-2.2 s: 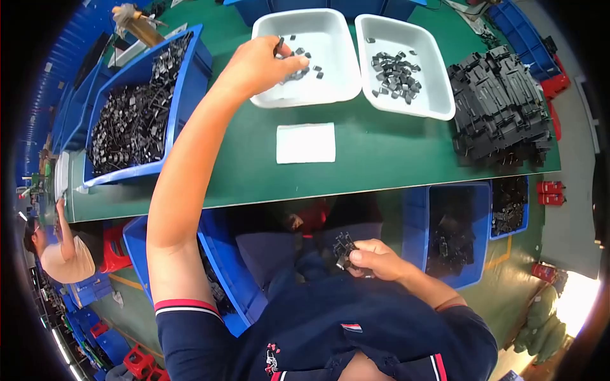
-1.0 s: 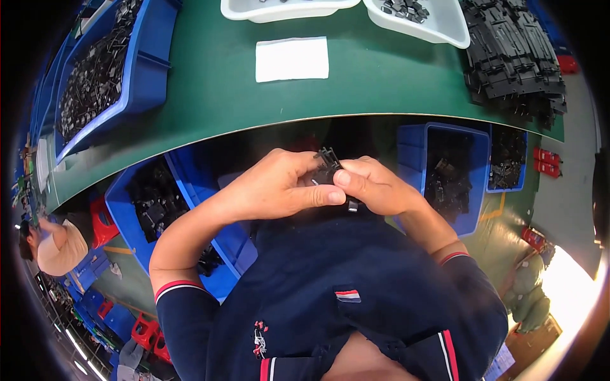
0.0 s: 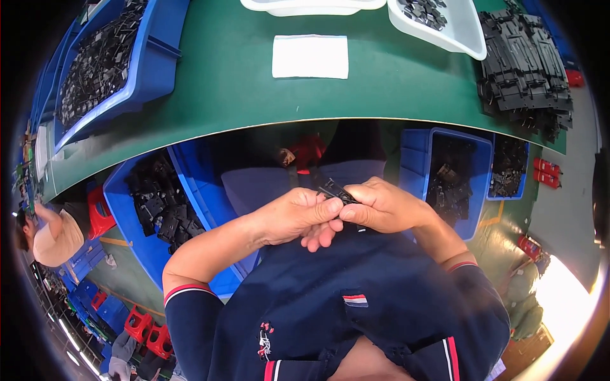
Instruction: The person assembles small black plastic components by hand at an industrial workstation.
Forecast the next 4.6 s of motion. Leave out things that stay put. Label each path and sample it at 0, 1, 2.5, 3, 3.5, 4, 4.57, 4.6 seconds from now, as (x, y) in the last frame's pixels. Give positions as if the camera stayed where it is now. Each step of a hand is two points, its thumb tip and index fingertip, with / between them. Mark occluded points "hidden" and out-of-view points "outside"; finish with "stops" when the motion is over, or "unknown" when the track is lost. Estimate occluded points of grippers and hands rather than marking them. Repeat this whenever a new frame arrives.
bunch of black plastic sprues: (339, 196) (390, 167) (422, 127) (425, 141) (405, 107) (378, 120) (366, 119) (362, 122)
left hand: (335, 200)/(336, 227) (164, 185)/(182, 217) (271, 40)/(290, 90) outside (369, 113)/(355, 102) (378, 144)/(371, 146) (377, 151)/(367, 154) (376, 154)/(366, 155)
right hand: (342, 215)/(344, 215) (408, 169)/(411, 192) (440, 117)/(431, 163) (436, 131)/(428, 170) (418, 101)/(381, 96) (387, 118)/(353, 111) (383, 104)/(359, 110) (376, 107)/(355, 114)

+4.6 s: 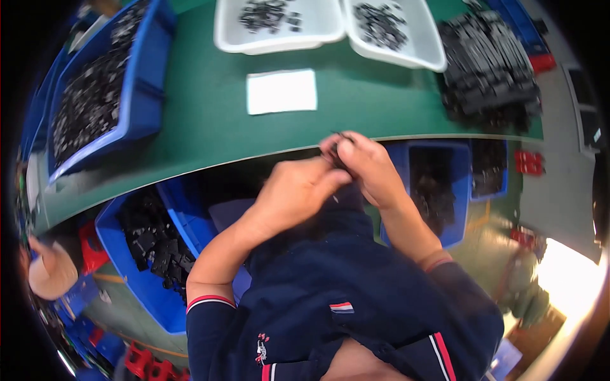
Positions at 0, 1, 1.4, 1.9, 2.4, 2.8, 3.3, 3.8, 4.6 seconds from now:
bunch of black plastic sprues: (337, 154) (462, 160) (527, 170) (421, 90) (404, 92) (396, 92) (438, 101) (456, 98) (473, 94)
left hand: (351, 180)/(343, 182) (412, 151)/(398, 150) (411, 217)/(392, 223) (294, 7)/(268, 16) (283, 10)/(261, 13) (402, 118)/(349, 111) (434, 114)/(398, 126) (383, 90)/(369, 130) (405, 243)/(399, 240)
right hand: (348, 140)/(331, 147) (466, 66)/(469, 120) (571, 107)/(556, 144) (448, 59)/(441, 80) (441, 60)/(428, 77) (416, 51)/(405, 78) (457, 42)/(457, 88) (488, 67)/(479, 92) (481, 64)/(481, 89)

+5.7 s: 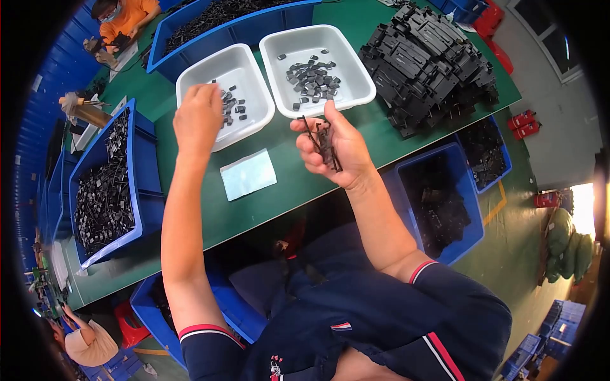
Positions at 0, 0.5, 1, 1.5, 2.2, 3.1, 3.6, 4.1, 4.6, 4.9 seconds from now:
bunch of black plastic sprues: (324, 145) (311, 160) (264, 175) (286, 180) (335, 225) (241, 256) hidden hidden hidden hidden
left hand: (217, 91)/(213, 87) (298, 169)/(291, 153) (286, 175)/(278, 178) (292, 199)/(282, 210) (234, 107)/(232, 111) (220, 260)/(223, 259) (222, 287)/(225, 284) (186, 283)/(189, 282) (78, 239)/(75, 239) (91, 222)/(85, 228)
right hand: (334, 100)/(299, 129) (313, 113)/(285, 141) (280, 149)/(279, 155) (275, 184)/(278, 179) (324, 200)/(320, 225) (215, 239)/(220, 252) unknown

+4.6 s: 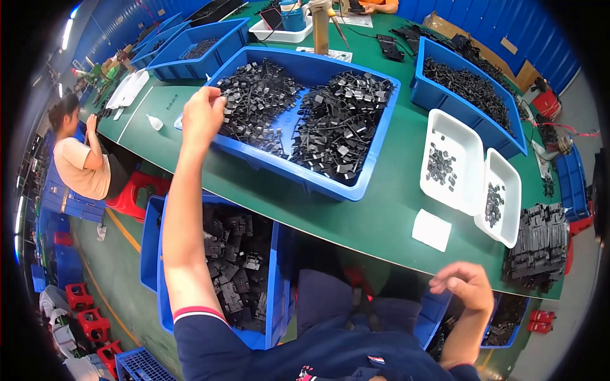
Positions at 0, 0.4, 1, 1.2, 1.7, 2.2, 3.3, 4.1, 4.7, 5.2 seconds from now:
bunch of black plastic sprues with tabs: hidden hidden hidden hidden (223, 79) (233, 94) (418, 249) (409, 256) (403, 261) (399, 264)
left hand: (223, 96)/(218, 92) (235, 98)/(221, 94) (229, 104)/(215, 101) (225, 97)/(218, 95) (226, 80)/(221, 79) (234, 84)/(233, 81) (423, 244)/(426, 236) (385, 252)/(391, 245) (398, 266)/(396, 256) (394, 264)/(392, 261)
right hand: (450, 279)/(441, 276) (429, 291)/(421, 291) (425, 286)/(416, 286) (426, 286)/(418, 287) (428, 284)/(420, 285) (427, 285)/(420, 284) (418, 261)/(413, 244) (416, 262)/(411, 259) (411, 264)/(404, 259) (405, 272)/(400, 268)

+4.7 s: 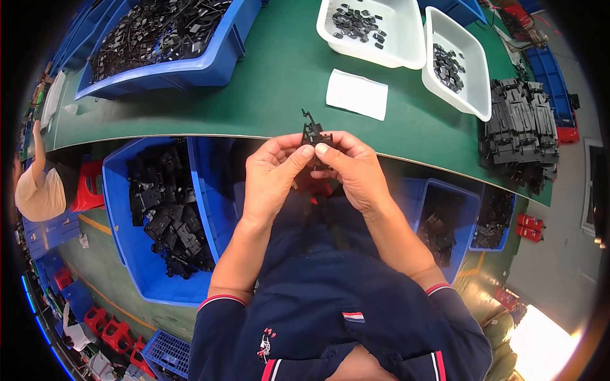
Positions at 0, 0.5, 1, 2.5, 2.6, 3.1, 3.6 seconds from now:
bunch of black plastic sprues with tabs: (315, 141) (306, 145) (309, 144) (301, 132) (306, 137) (316, 139) (322, 137)
left hand: (307, 148)/(306, 138) (296, 146)/(294, 143) (293, 144)/(296, 138) (295, 139)/(296, 130) (296, 143)/(299, 131) (286, 143)/(289, 132) (321, 164)/(323, 145)
right hand: (324, 142)/(317, 139) (316, 153)/(312, 151) (322, 146)/(316, 150) (309, 145)/(314, 127) (310, 149)/(313, 129) (323, 144)/(318, 130) (325, 152)/(320, 136)

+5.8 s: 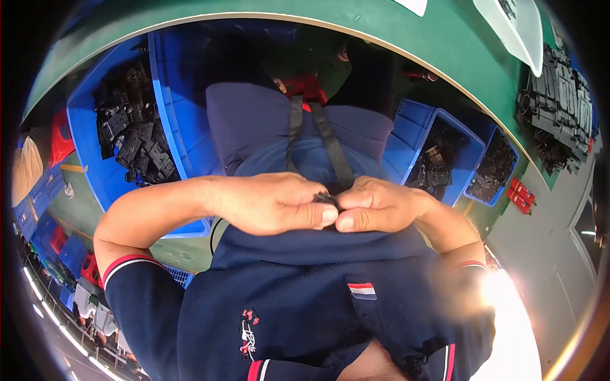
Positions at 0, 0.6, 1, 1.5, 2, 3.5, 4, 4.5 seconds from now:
bunch of black plastic sprues with tabs: (328, 203) (358, 168) (348, 170) (343, 186) (376, 175) (368, 153) (386, 157) (449, 97)
left hand: (335, 218)/(310, 220) (278, 142)/(282, 163) (320, 131)/(327, 162) (338, 185)/(305, 209) (122, 110)/(136, 151) unknown
right hand: (341, 225)/(361, 220) (377, 163)/(388, 191) (363, 164)/(374, 193) (355, 183)/(371, 209) (387, 172)/(396, 197) (376, 149)/(374, 175) (396, 153)/(384, 176) (460, 97)/(437, 108)

